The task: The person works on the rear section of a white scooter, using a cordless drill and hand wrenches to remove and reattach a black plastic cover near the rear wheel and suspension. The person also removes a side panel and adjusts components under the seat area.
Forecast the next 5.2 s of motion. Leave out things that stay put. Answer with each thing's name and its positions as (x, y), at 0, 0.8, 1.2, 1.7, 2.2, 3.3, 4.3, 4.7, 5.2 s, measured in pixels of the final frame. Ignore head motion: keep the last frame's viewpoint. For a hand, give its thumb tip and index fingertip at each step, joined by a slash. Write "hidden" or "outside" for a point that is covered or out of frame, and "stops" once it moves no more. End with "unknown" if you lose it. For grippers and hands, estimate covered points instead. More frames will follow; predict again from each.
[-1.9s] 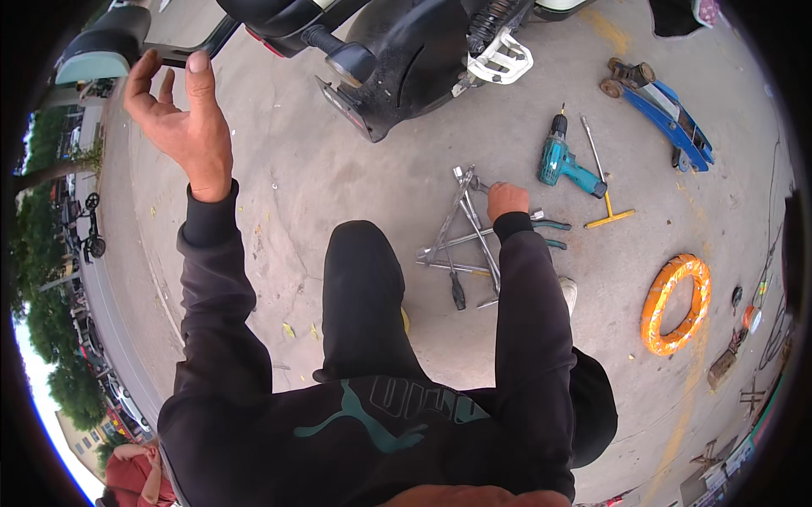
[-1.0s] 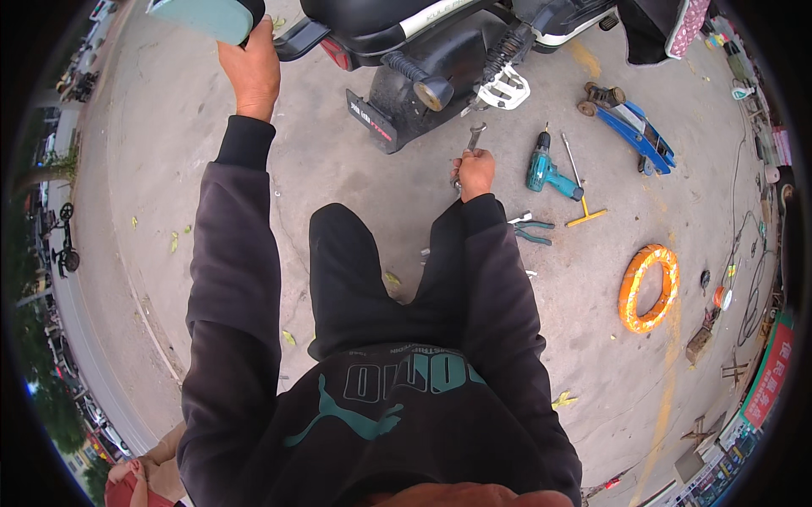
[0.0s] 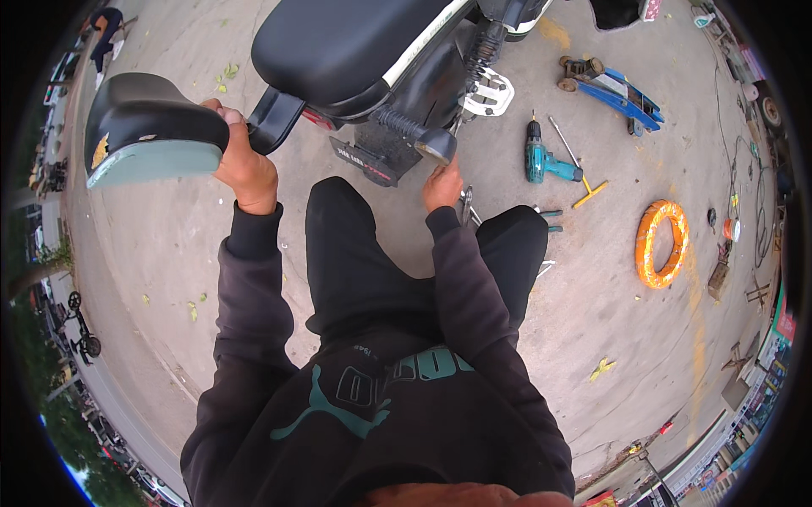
silver open-end wrench: (453, 137) (448, 145) (450, 147) (464, 149) (483, 153) hidden (451, 140) (500, 136) hidden
left hand: (230, 112)/(224, 108) (225, 133)/(209, 120) (227, 130)/(203, 111) (198, 152)/(185, 130) (222, 121)/(206, 112) (207, 135)/(190, 119) (221, 118)/(208, 114) (216, 117)/(203, 113) (214, 113)/(207, 113)
right hand: (440, 163)/(448, 152) (435, 164)/(434, 174) (438, 161)/(437, 176) (496, 102)/(499, 97) (485, 167)/(482, 181) (499, 101)/(503, 92) (442, 166)/(448, 165) (507, 146)/(508, 149) (450, 107)/(448, 118)

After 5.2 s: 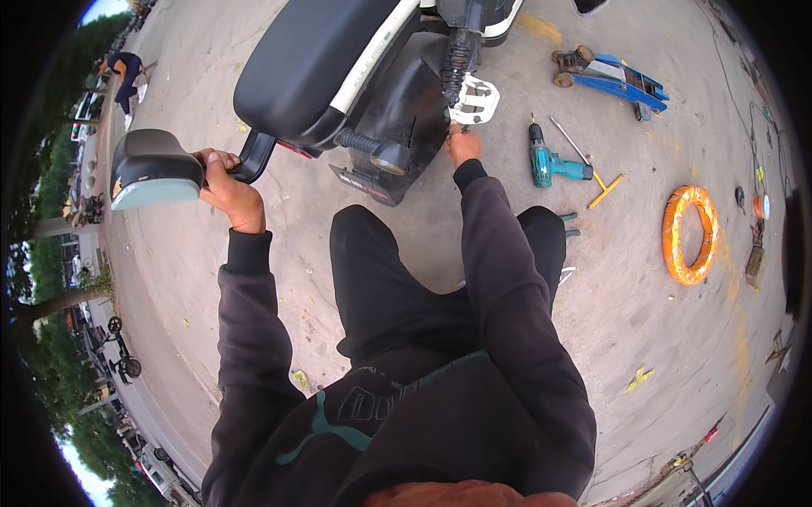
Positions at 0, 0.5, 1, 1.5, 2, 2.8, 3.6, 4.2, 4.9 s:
left hand: (213, 154)/(208, 154) (210, 154)/(205, 156) (211, 153)/(206, 153) (433, 270)/(440, 252) (411, 185)/(412, 180) (408, 189)/(418, 177) stops

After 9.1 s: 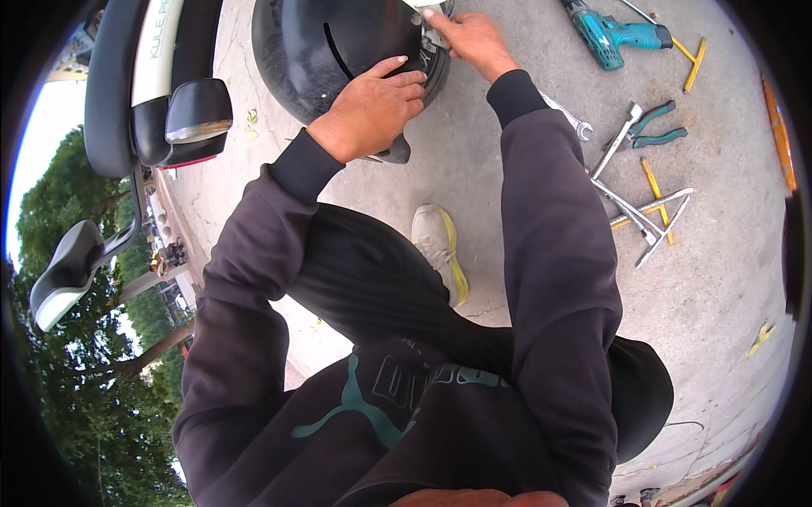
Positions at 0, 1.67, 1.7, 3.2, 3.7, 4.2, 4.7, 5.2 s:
left hand: (399, 123)/(412, 106) (398, 122)/(412, 107) (399, 123)/(412, 107) (401, 120)/(418, 105) (397, 133)/(417, 105) (434, 110)/(435, 106) (430, 118)/(431, 115) (414, 117)/(426, 104)
right hand: (428, 22)/(444, 30) (425, 17)/(441, 43) (423, 20)/(442, 44) (431, 26)/(441, 28) (424, 25)/(446, 36) (442, 11)/(465, 34) (442, 26)/(455, 36) (439, 18)/(453, 30)

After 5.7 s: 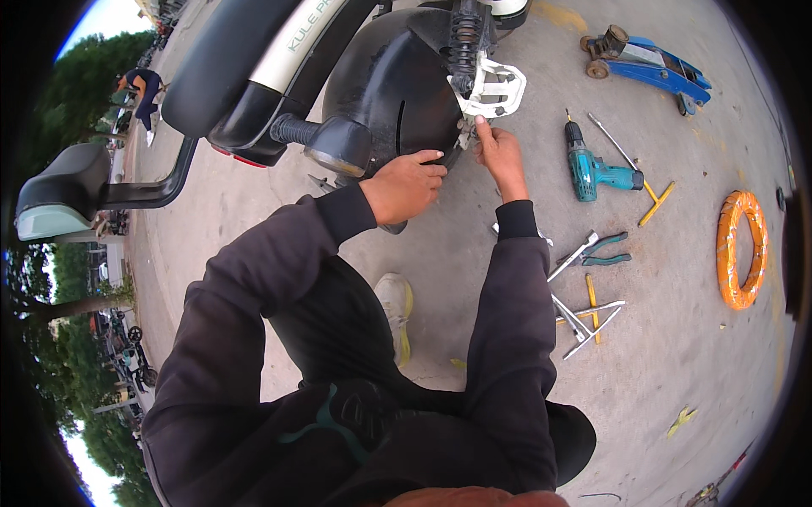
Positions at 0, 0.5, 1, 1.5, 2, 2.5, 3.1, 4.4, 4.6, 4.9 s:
left hand: (420, 200)/(430, 194) (427, 198)/(434, 192) (445, 198)/(449, 190) (451, 187)/(454, 181) (445, 193)/(446, 188) (428, 197)/(433, 194) (429, 196)/(435, 191) (490, 161)/(495, 120) (486, 150)/(493, 117) (505, 130)/(510, 118)
right hand: (471, 122)/(476, 134) (475, 120)/(477, 146) (490, 125)/(490, 145) (501, 123)/(497, 128) (492, 130)/(489, 126) (476, 123)/(482, 139) (514, 88)/(499, 82) (491, 56)/(493, 62) (490, 64)/(496, 66) (507, 62)/(506, 63)

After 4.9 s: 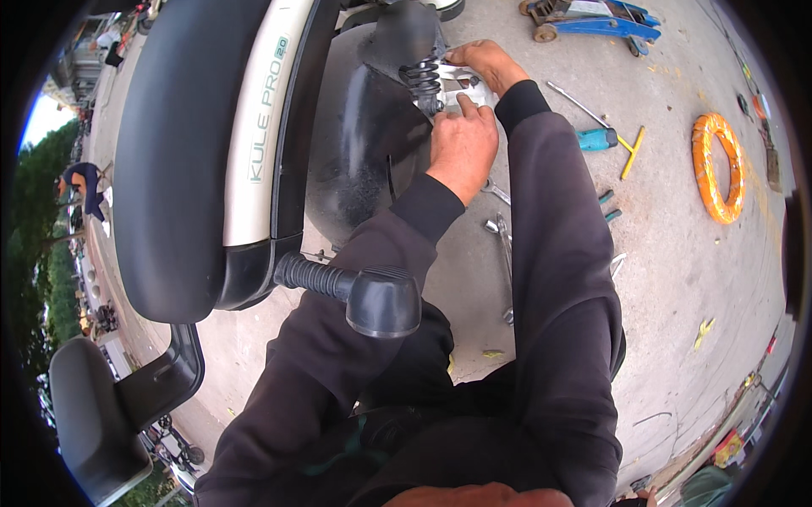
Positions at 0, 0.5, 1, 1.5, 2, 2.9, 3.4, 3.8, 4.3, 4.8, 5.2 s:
teal-handled pliers: (609, 205) (609, 205) (609, 205) (609, 205) (609, 205) (609, 205) (609, 205) (609, 205) (588, 229) (576, 106) (462, 20)
white folding footrest: (464, 89) (460, 87) (456, 89) (458, 85) (460, 106) (449, 88) (452, 92) (478, 121) (471, 85) (456, 77) (471, 63)
left hand: (470, 135)/(473, 121) (462, 122)/(458, 116) (456, 137)/(453, 116) (451, 144)/(450, 118) (445, 147)/(447, 119) (445, 142)/(437, 112) (445, 135)/(439, 111) (456, 126)/(443, 116) (496, 107)/(486, 82) (473, 101)/(468, 70) (470, 115)/(472, 73)
right hand: (447, 55)/(445, 56) (434, 50)/(436, 54) (417, 61)/(412, 58) (420, 60)/(408, 61) (414, 72)/(408, 64) (417, 61)/(414, 72) (422, 74)/(422, 76) (575, 175)/(570, 172) (600, 243)/(603, 221) (588, 146)/(580, 141) (467, 48)/(462, 50)

